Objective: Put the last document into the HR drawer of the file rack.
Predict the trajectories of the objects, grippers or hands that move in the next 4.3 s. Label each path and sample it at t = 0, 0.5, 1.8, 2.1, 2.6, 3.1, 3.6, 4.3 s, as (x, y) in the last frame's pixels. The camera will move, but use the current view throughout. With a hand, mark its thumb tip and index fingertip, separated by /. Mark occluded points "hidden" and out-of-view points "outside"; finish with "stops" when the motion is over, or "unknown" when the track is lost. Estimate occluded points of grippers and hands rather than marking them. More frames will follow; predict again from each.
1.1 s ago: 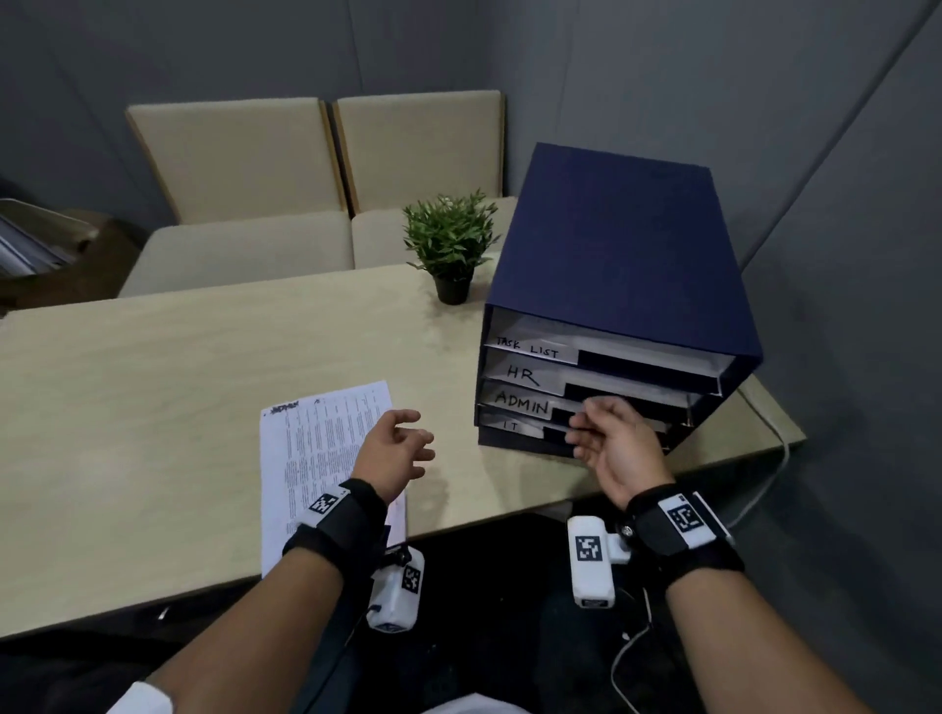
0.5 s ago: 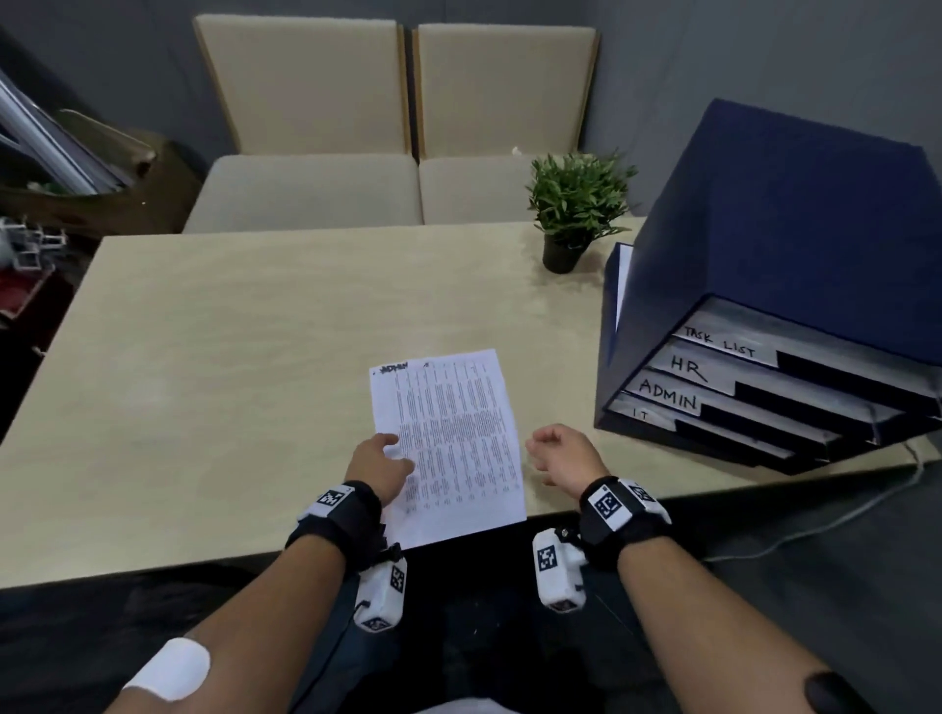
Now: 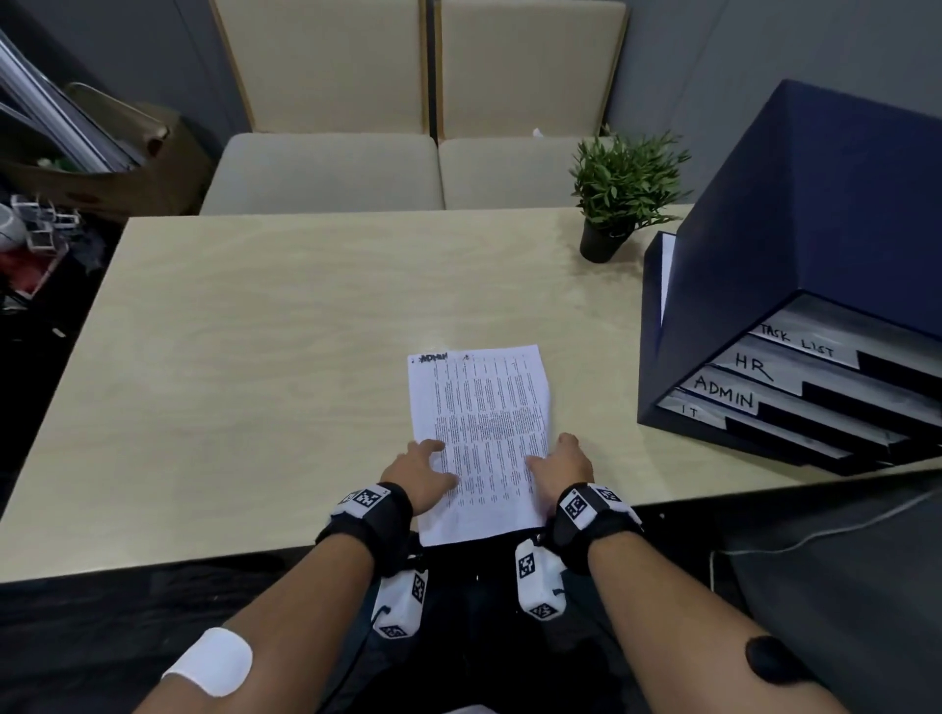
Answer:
stack of printed white documents: (481, 440) (508, 441) (786, 528) (828, 481) (846, 445) (824, 419) hidden hidden
left hand: (453, 477)/(442, 442) (459, 465)/(425, 418) (687, 479)/(690, 462) (706, 458)/(715, 440) (721, 443)/(726, 419) (729, 414)/(716, 391) (702, 421)/(702, 396) (719, 327)/(750, 316)
right hand: (530, 456)/(555, 448) (558, 470)/(548, 442) (840, 525)/(825, 516) (882, 481)/(879, 482) (876, 466)/(869, 457) (856, 434)/(859, 433) (844, 426)/(841, 424) (844, 382)/(858, 395)

